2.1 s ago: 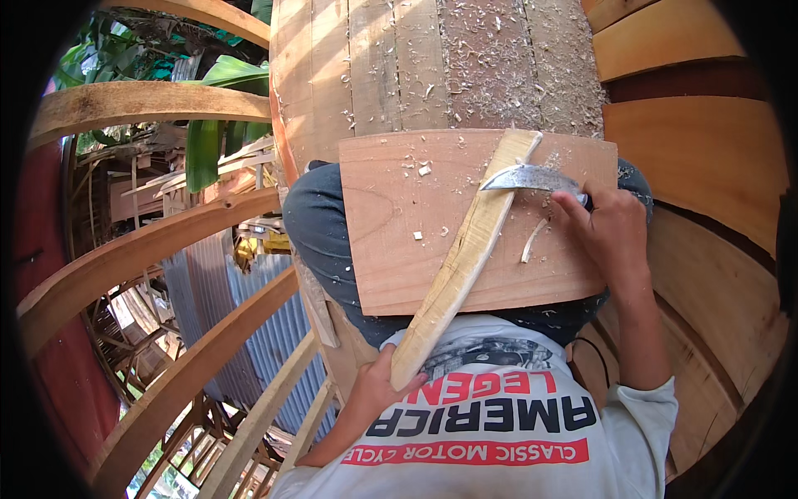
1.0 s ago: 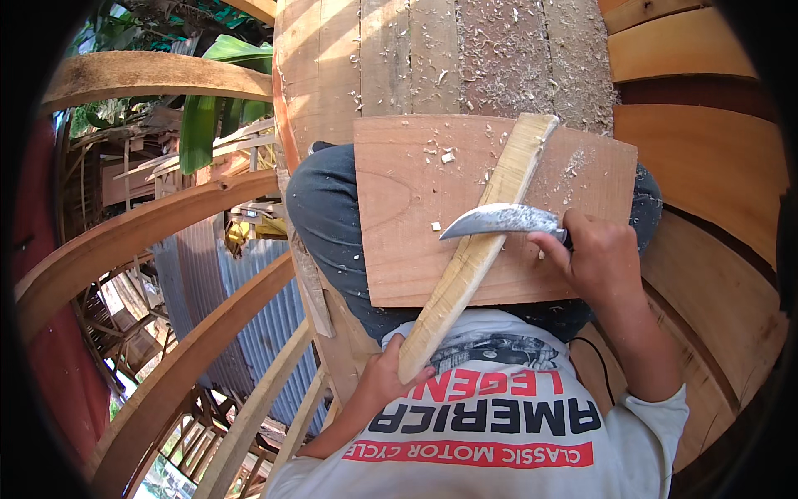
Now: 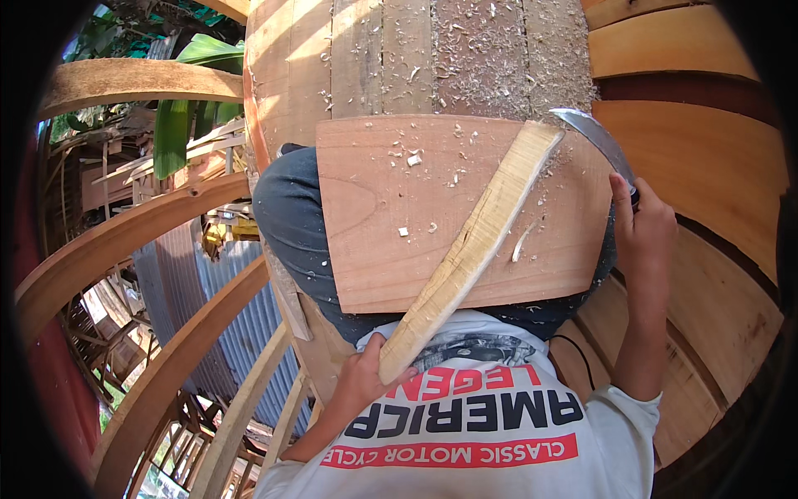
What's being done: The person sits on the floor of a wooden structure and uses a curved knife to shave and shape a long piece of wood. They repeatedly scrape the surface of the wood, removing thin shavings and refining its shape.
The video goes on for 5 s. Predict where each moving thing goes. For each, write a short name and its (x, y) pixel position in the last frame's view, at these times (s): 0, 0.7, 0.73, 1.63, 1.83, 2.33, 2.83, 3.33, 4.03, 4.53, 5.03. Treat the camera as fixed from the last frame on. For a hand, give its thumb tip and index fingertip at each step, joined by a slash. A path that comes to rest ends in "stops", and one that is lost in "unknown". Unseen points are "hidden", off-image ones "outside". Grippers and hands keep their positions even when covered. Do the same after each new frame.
long piece of wood: (474, 246) (472, 248) (471, 248) (476, 241) (477, 235) (478, 246) (470, 241) (448, 234) (452, 231) (446, 217) (497, 155)
curved knife: (606, 143) (527, 232) (526, 230) (569, 152) (564, 143) (517, 206) (504, 206) (512, 180) (600, 128) (597, 174) (597, 187)
left hand: (411, 371)/(387, 347) (419, 373)/(382, 354) (418, 373)/(382, 353) (423, 370)/(387, 346) (418, 367)/(389, 341) (421, 369)/(388, 348) (420, 363)/(385, 345) (417, 366)/(387, 344) (406, 370)/(396, 338) (401, 354)/(399, 354) (459, 354)/(478, 315)
right hand: (612, 173)/(626, 201) (534, 249)/(576, 255) (534, 246)/(578, 252) (573, 171)/(615, 192) (569, 165)/(609, 192) (549, 204)/(586, 216) (543, 202)/(581, 212) (552, 186)/(580, 198) (599, 161)/(603, 182) (575, 200)/(587, 225) (565, 214)/(575, 234)

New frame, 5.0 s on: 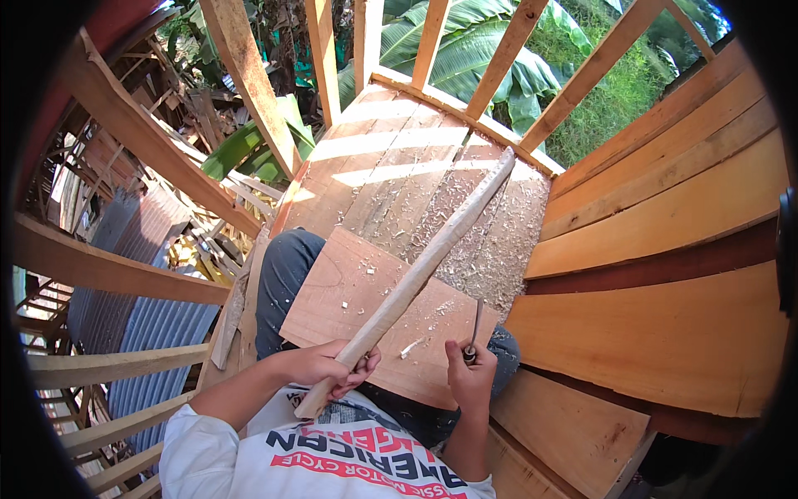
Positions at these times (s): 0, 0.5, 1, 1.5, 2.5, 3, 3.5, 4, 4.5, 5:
long piece of wood: (411, 282) (426, 181) (330, 216) (417, 176) (370, 288) (400, 304) (366, 290) (405, 294) (449, 265) (434, 264)
curved knife: (475, 331) (492, 341) (503, 333) (495, 352) (557, 339) (559, 324) (498, 318) (389, 339) (417, 308) (410, 319)
left hand: (344, 384)/(366, 370) (416, 322)/(444, 281) (299, 298)/(301, 281) (396, 326)/(423, 294) (434, 376)/(443, 350) (275, 311)/(279, 282) (275, 340)/(267, 336) (333, 362)/(329, 359) (387, 335)/(385, 339) (376, 334)/(375, 344)
right hand: (447, 341)/(451, 358) (462, 353)/(461, 375) (494, 348)/(497, 363) (475, 351)/(472, 362) (518, 321)/(513, 336) (523, 307)/(521, 330) (479, 322)/(476, 352) (389, 349)/(416, 360) (419, 318)/(445, 332) (419, 325)/(444, 342)

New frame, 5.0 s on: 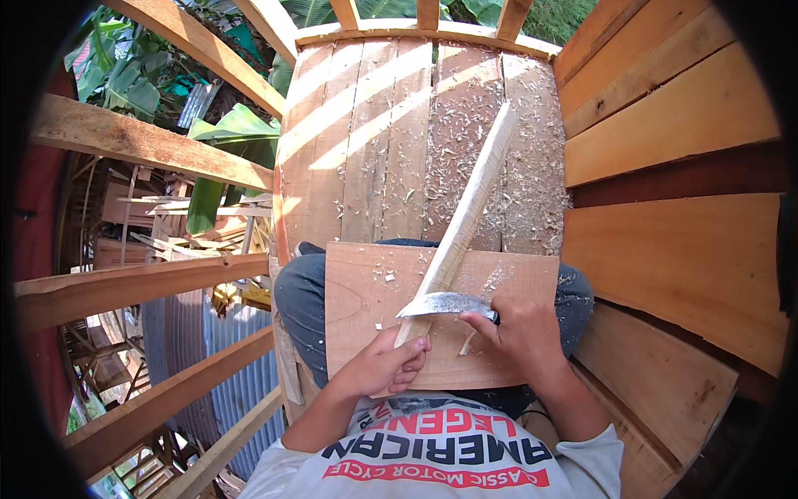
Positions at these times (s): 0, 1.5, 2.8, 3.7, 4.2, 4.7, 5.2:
long piece of wood: (460, 230) (459, 238) (471, 253) (474, 256) (485, 268) (480, 256) (485, 269)
curved knife: (456, 304) (448, 302) (549, 224) (497, 265) (516, 274) (477, 310) (507, 293)
left hand: (425, 341)/(428, 349) (428, 355)/(431, 332) (435, 363)/(435, 345) (439, 362)/(431, 342) (435, 370)/(426, 347) (426, 364)/(408, 330) (423, 374)/(410, 346)
right hand: (469, 311)/(505, 313) (457, 317)/(494, 320) (547, 241)/(566, 264) (498, 280)/(529, 282) (519, 288)/(541, 301) (479, 325)/(514, 327) (515, 306)/(541, 316)

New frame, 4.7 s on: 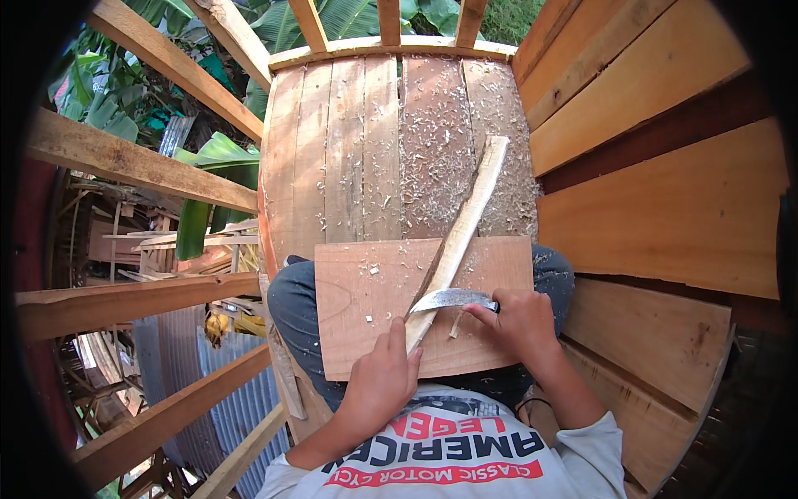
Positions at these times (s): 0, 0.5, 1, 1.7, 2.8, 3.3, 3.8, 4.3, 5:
long piece of wood: (456, 245) (463, 256) (457, 255) (450, 257) (453, 259) (454, 257) (454, 259) (452, 256) (447, 259)
curved knife: (461, 297) (487, 277) (461, 297) (447, 287) (486, 244) (460, 277) (437, 298) (450, 268) (462, 249)
left hand: (418, 353)/(398, 322) (416, 362)/(402, 338) (410, 362)/(399, 339) (406, 356)/(400, 338) (407, 359)/(402, 344) (407, 359)/(403, 345) stops
right hand: (464, 310)/(500, 310) (496, 287)/(524, 297) (471, 302)/(501, 307) (466, 299)/(488, 303) (484, 282)/(495, 285) (490, 303)/(491, 290) (474, 303)/(488, 300) (487, 277)/(498, 286) (485, 272)/(503, 280)

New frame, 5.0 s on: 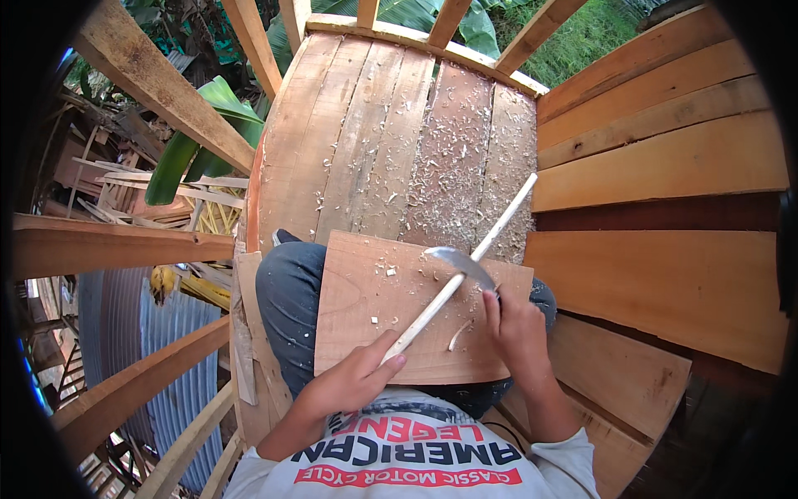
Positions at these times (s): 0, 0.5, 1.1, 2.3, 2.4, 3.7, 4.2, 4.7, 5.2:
long piece of wood: (461, 274) (465, 274) (466, 270) (462, 265) (463, 263) (469, 213) (510, 216) (532, 264) (510, 245)
curved knife: (470, 267) (442, 292) (441, 299) (496, 236) (509, 226) (480, 282) (461, 319) (569, 259) (471, 330)
left hand: (404, 355)/(401, 353) (406, 356)/(404, 348) (405, 353)/(401, 352) (400, 353)/(402, 347) (400, 353)/(402, 347) (413, 354)/(403, 324) (440, 354)/(419, 325) (437, 403)/(422, 371) (440, 391)/(425, 355)
right hand: (490, 293)/(501, 303) (481, 298)/(494, 310) (486, 300)/(497, 309) (509, 260)/(516, 276) (517, 250)/(522, 268) (475, 305)/(469, 314) (454, 330)/(464, 342) (555, 277)/(555, 294) (511, 315)/(516, 326)

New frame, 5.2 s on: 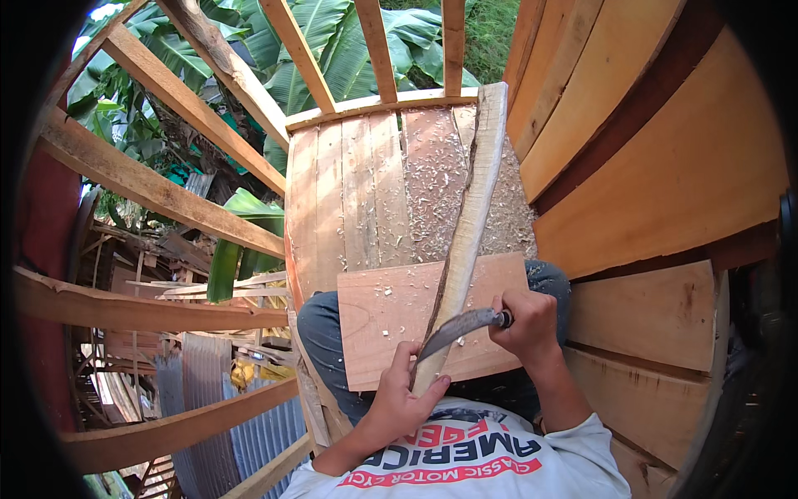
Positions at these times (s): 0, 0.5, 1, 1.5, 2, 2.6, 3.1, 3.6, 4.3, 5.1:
long piece of wood: (466, 237) (469, 243) (481, 258) (470, 220) (467, 232) (468, 227) (478, 252) (456, 234) (475, 242) (483, 246)
curved knife: (469, 322) (473, 332) (568, 254) (474, 321) (510, 280) (481, 309) (554, 220) (452, 321) (459, 317) (464, 316)
left hand: (446, 378)/(426, 351) (451, 389)/(435, 360) (454, 400)/(433, 372) (449, 371)/(423, 336) (446, 378)/(420, 346) (443, 389)/(412, 350) (427, 403)/(402, 369) (439, 383)/(420, 337) (446, 393)/(430, 349) (437, 395)/(430, 341)
right hand: (502, 298)/(511, 306) (502, 304)/(512, 314) (559, 261)/(571, 281) (504, 297)/(513, 310) (521, 281)/(532, 294) (514, 286)/(521, 296) (566, 243)/(576, 258) (469, 308)/(493, 322) (470, 330)/(495, 320) (498, 309)/(506, 307)

